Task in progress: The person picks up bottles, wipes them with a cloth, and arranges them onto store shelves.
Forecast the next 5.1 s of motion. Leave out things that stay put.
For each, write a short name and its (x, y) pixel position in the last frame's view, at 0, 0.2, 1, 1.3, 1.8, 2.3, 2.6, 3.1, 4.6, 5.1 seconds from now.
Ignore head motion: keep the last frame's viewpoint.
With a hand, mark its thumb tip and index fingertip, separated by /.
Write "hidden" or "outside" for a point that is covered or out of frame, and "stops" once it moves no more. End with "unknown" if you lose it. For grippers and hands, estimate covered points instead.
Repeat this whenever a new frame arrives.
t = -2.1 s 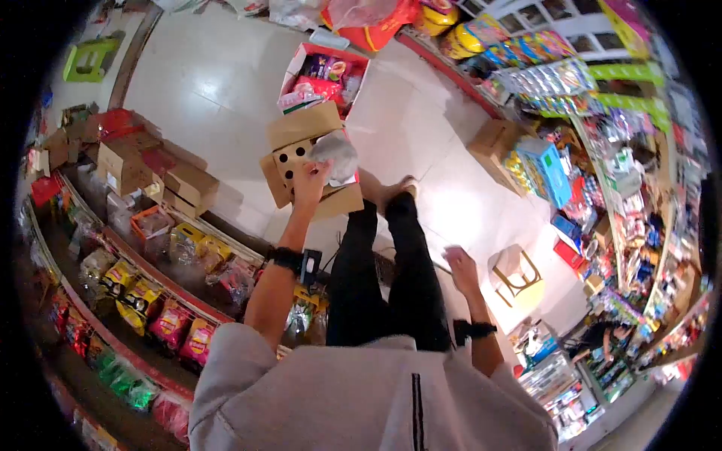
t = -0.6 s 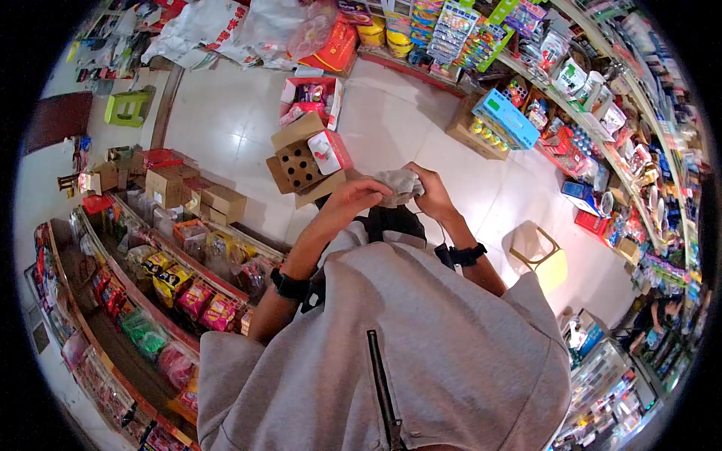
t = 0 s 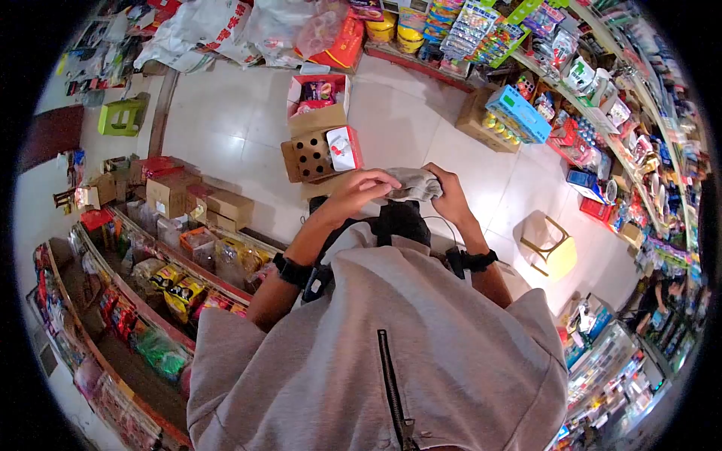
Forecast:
grey cloth: (413, 184) (349, 180) (301, 212) (286, 201) (242, 192) (241, 177) (245, 175) (258, 168) (339, 179) (342, 181)
left hand: (394, 188)/(403, 187) (310, 184)/(322, 178) (178, 175)/(184, 170) (169, 138)/(175, 138) (184, 79)/(189, 80) (168, 85)/(172, 87) (168, 84)/(172, 85) (174, 81)/(178, 84) (202, 116)/(206, 118) (206, 130)/(211, 132)
right hand: (436, 192)/(426, 176) (377, 189)/(373, 168) (308, 218)/(314, 207) (290, 202)/(300, 203) (241, 196)/(250, 198) (239, 183)/(246, 185) (245, 180)/(249, 181) (257, 172)/(265, 173) (340, 184)/(347, 190) (344, 182)/(352, 192)

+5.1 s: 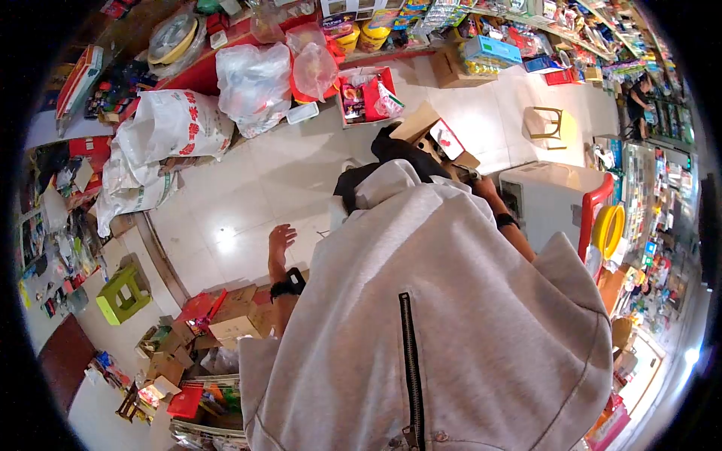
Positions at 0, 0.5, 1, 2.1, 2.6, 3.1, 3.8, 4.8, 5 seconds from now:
grey cloth: (466, 177) (472, 195) (477, 212) (513, 226) (519, 213) (521, 200) (529, 162) (546, 119) (548, 124)
left hand: (288, 225)/(293, 224) (284, 206)/(290, 206) (309, 181)/(312, 181) (426, 181)/(424, 182) (442, 178)/(439, 180) (414, 170)/(412, 171) (410, 151)/(410, 154) (463, 172)/(460, 172) (469, 179)/(467, 179)
right hand: (473, 176)/(477, 180) (479, 200)/(480, 202) (481, 217)/(480, 220) (519, 226)/(516, 228) (526, 217)/(522, 221) (527, 202)/(522, 208) (534, 161)/(531, 166) (552, 120)/(551, 121) (554, 124)/(552, 126)

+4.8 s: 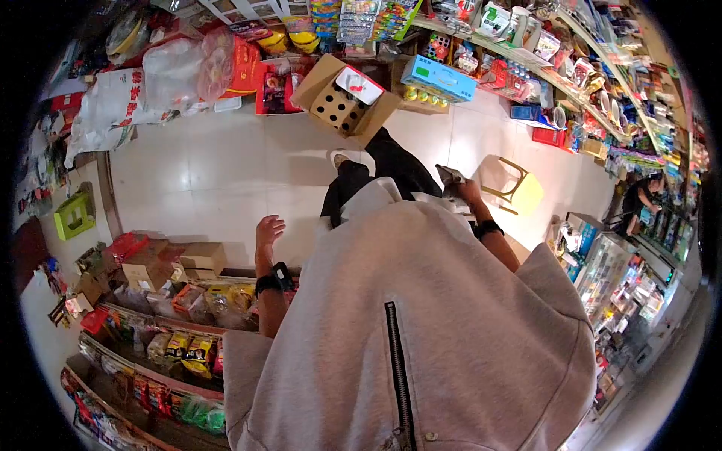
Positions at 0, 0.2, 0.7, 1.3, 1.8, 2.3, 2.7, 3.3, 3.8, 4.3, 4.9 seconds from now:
grey cloth: (450, 178) (450, 186) (453, 183) (466, 77) (426, 77) (489, 111) (482, 184) (537, 185) (633, 199) (636, 140) (631, 140)
left hand: (276, 216)/(282, 214) (287, 224)/(292, 223) (280, 215)/(285, 210) (421, 95)/(413, 90) (420, 68)/(413, 60) (462, 33)/(448, 7) (487, 177)/(483, 165) (541, 194)/(540, 175) (631, 177)/(638, 185) (637, 119)/(636, 118) (638, 136)/(633, 131)
right hand: (455, 182)/(460, 183) (458, 188)/(457, 190) (461, 189)/(460, 186) (485, 73)/(468, 76) (446, 94)/(435, 97) (526, 78)/(505, 67) (512, 169)/(491, 163) (543, 192)/(539, 178) (634, 200)/(636, 205) (639, 149)/(634, 138) (630, 144)/(626, 136)

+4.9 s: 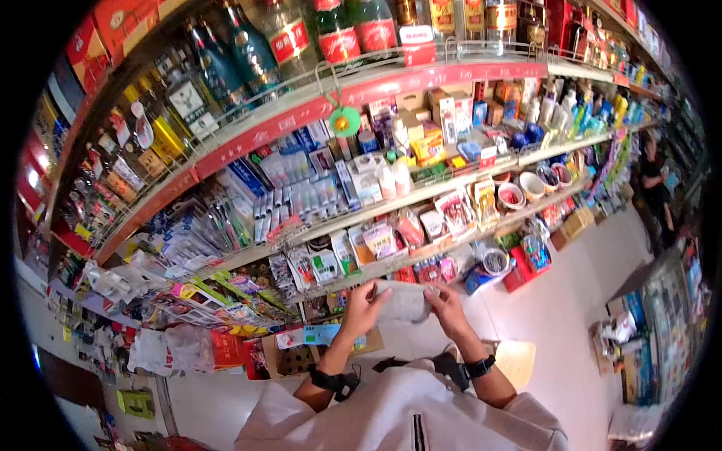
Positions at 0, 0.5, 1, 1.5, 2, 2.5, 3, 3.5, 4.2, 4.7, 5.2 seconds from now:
grey cloth: (403, 301) (440, 298) (414, 275) (389, 235) (263, 87) (293, 90) (274, 101) (274, 101) (274, 101) (274, 101) hidden
clear liquor bottle with red 40 tag: (442, 16) (442, 16) (442, 16) (442, 16) (442, 16) (442, 16) (442, 16) (437, 5) outside (501, 4) (477, 214)
left hand: (394, 291)/(391, 291) (430, 284)/(426, 280) (386, 268)/(407, 258) (375, 238)/(369, 229) (241, 83)/(225, 78) (285, 85)/(275, 84) (430, 10)/outside (455, 10)/(430, 0) (454, 6)/outside (522, 15)/outside (482, 229)/(470, 202)
right hand: (428, 294)/(426, 287) (454, 296)/(452, 280) (429, 259)/(434, 238) (406, 228)/(404, 200) (284, 61)/(283, 38) (327, 76)/(319, 67) (475, 17)/(475, 11) (474, 30)/(470, 21) (473, 15)/outside (518, 20)/outside (487, 232)/(482, 205)

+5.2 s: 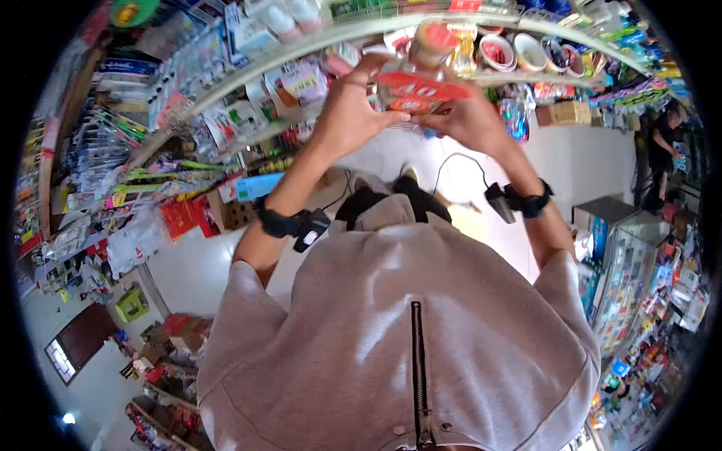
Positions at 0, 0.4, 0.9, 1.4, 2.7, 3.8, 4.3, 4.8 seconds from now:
clear liquor bottle with red 40 tag: (415, 85) (368, 170) (349, 174) (331, 163) (322, 154) hidden hidden hidden
left hand: (412, 118)/(399, 67) (375, 180)/(372, 168) (356, 178)/(353, 168) (328, 164)/(332, 163) (330, 162)/(327, 156) (361, 155)/(362, 151) (404, 89)/(406, 75) unknown
right hand: (421, 123)/(428, 72) (381, 180)/(382, 161) (359, 176)/(360, 165) (344, 161)/(345, 150) (339, 153)/(340, 146) (420, 189)/(418, 187) (440, 119)/(435, 110) unknown

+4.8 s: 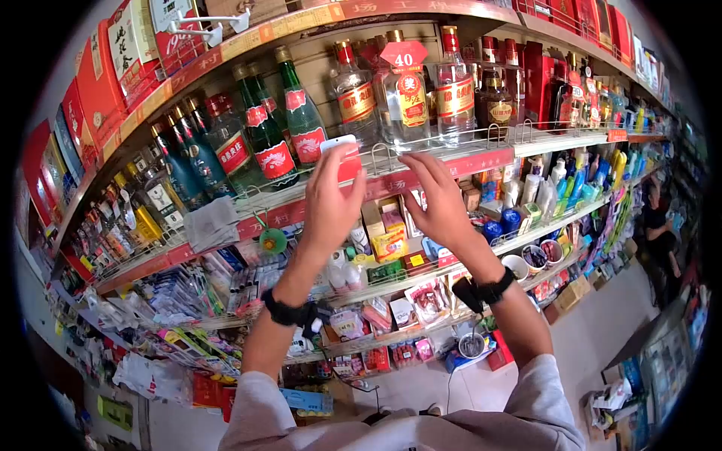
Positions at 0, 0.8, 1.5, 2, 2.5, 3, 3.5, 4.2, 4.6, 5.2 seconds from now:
clear liquor bottle with red neck and red-gold label: (355, 99) (358, 100) (365, 104) (368, 93) (330, 155) (381, 394) (388, 420) (372, 402) (367, 400) (367, 397)
left hand: (366, 170)/(359, 146) (368, 83)/(344, 72) (386, 91)/(369, 80) (384, 99)/(364, 78) (360, 192)/(310, 116) (382, 393)/(382, 370) (387, 419)/(386, 408) (372, 400)/(361, 398) stops
right hand: (413, 190)/(409, 159) (392, 165)/(390, 142) (393, 165)/(390, 141) (394, 167)/(392, 141) (396, 167)/(397, 140) (390, 369)/(381, 372) (399, 425)/(388, 411) (368, 399)/(367, 398) stops

